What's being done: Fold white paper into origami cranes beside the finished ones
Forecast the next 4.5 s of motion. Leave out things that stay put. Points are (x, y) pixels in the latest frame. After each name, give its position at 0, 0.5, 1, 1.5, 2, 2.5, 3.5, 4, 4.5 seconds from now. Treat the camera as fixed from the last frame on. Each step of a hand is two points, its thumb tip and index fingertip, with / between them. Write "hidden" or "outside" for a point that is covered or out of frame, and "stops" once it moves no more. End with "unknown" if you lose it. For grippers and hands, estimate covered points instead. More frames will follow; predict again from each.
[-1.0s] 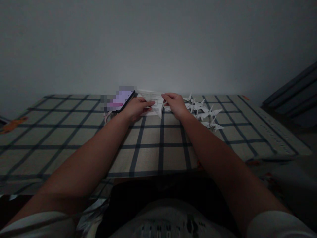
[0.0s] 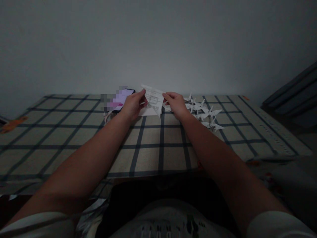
white printed origami paper: (154, 98) (155, 97) (155, 93) (160, 96) (160, 99) (161, 97) (152, 100) (154, 99) (152, 98)
left hand: (148, 91)/(146, 97) (148, 91)/(148, 95) (151, 95)/(151, 97) (153, 100)/(154, 100) (152, 97)/(152, 99) (154, 95)/(154, 92) (156, 101)/(155, 102) (152, 99)/(151, 99) unknown
right hand: (162, 94)/(161, 97) (163, 93)/(162, 97) (162, 95)/(162, 98) (157, 98)/(159, 95) (161, 95)/(162, 94) (162, 92)/(162, 93) (159, 100)/(158, 101) (160, 97)/(160, 99) (163, 90)/(162, 96)

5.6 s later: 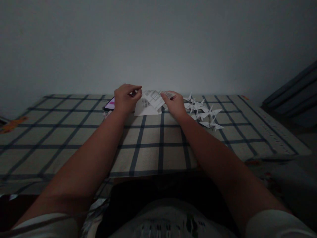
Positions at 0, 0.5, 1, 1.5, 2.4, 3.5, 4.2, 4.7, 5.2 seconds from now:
white printed origami paper: (155, 99) (159, 106) (154, 95) (159, 100) (149, 93) (154, 89) (155, 91) (150, 95) (154, 92)
left hand: (141, 92)/(142, 89) (153, 97)/(152, 100) (148, 94)/(148, 95) (160, 104)/(159, 99) unknown
right hand: (161, 93)/(161, 97) (160, 100)/(161, 101) (158, 97)/(160, 102) (157, 94)/(164, 103) (164, 98)/(160, 93) (159, 93)/(159, 97) (159, 96)/(161, 100) (161, 98)/(161, 83) (163, 92)/(163, 93)

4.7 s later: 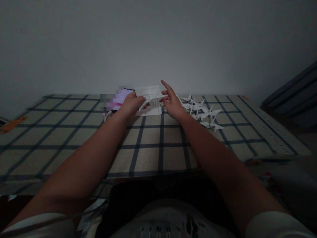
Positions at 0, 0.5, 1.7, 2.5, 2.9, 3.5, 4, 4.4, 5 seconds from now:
white printed origami paper: (150, 95) (154, 92) (155, 91) (155, 91) (155, 94) (155, 91) (154, 93) stops
left hand: (147, 100)/(149, 95) (142, 91)/(138, 79) (149, 92)/(142, 83) (152, 97)/(151, 98) (153, 101)/(151, 102) (149, 95)/(147, 98) (151, 95)/(149, 97) (150, 96)/(148, 98) (148, 95)/(146, 98)
right hand: (160, 99)/(160, 83) (163, 92)/(162, 93) (163, 90)/(166, 92) (160, 93)/(162, 96) (158, 96)/(161, 96) (159, 96)/(161, 100) (159, 97)/(162, 100) (163, 91)/(164, 93) (160, 96)/(166, 102)

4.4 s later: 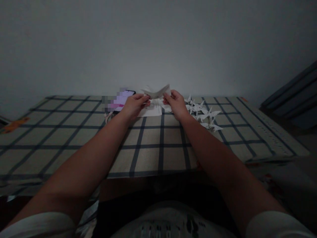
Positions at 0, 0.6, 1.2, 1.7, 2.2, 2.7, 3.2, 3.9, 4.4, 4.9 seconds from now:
right hand: (163, 93)/(164, 95) (161, 97)/(167, 104) (162, 97)/(166, 103) (163, 98)/(163, 91) (163, 98)/(163, 94) (158, 101)/(158, 103) (159, 99)/(159, 94) (159, 98)/(165, 104) (157, 102)/(165, 107) (159, 100)/(164, 104)

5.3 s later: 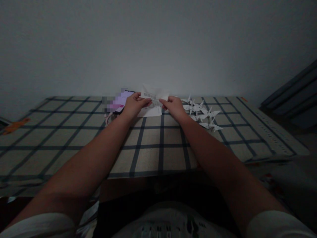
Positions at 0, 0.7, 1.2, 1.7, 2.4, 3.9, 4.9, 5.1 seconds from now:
white printed origami paper: (154, 97) (154, 98) (155, 102) (156, 104) (150, 105) (155, 105) stops
left hand: (152, 100)/(149, 96) (154, 105)/(150, 101) (154, 104)/(152, 108) (155, 104)/(155, 106) (149, 96)/(150, 96) (154, 102)/(154, 94) (154, 99)/(153, 99) (155, 99)/(154, 101)
right hand: (159, 99)/(164, 106) (159, 100)/(159, 100) (156, 102)/(157, 101) (157, 101)/(156, 102) (156, 105)/(154, 99) (159, 100)/(160, 100) (159, 104)/(157, 105) (159, 104)/(158, 104)

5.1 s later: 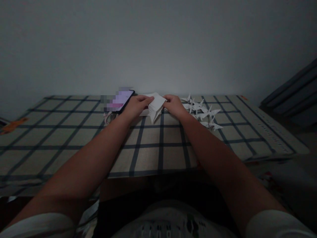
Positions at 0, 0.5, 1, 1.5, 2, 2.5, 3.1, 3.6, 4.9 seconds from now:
white printed origami paper: (156, 106) (154, 104) (160, 102) (152, 97) (152, 96) (151, 96) (153, 99) (153, 100) (156, 100)
left hand: (154, 98)/(154, 100) (152, 96)/(150, 99) (155, 102)/(152, 104) (156, 103)/(155, 97) (157, 104)/(154, 100) (157, 104)/(154, 100) (158, 102)/(157, 101) (157, 101)/(157, 100) (156, 101)/(155, 103)
right hand: (159, 103)/(157, 103) (159, 97)/(158, 101) (165, 88)/(159, 97) (158, 98)/(160, 98) (160, 97)/(158, 95) (156, 102)/(155, 93) (156, 100)/(158, 104) (155, 100)/(158, 99) (158, 97)/(163, 101)

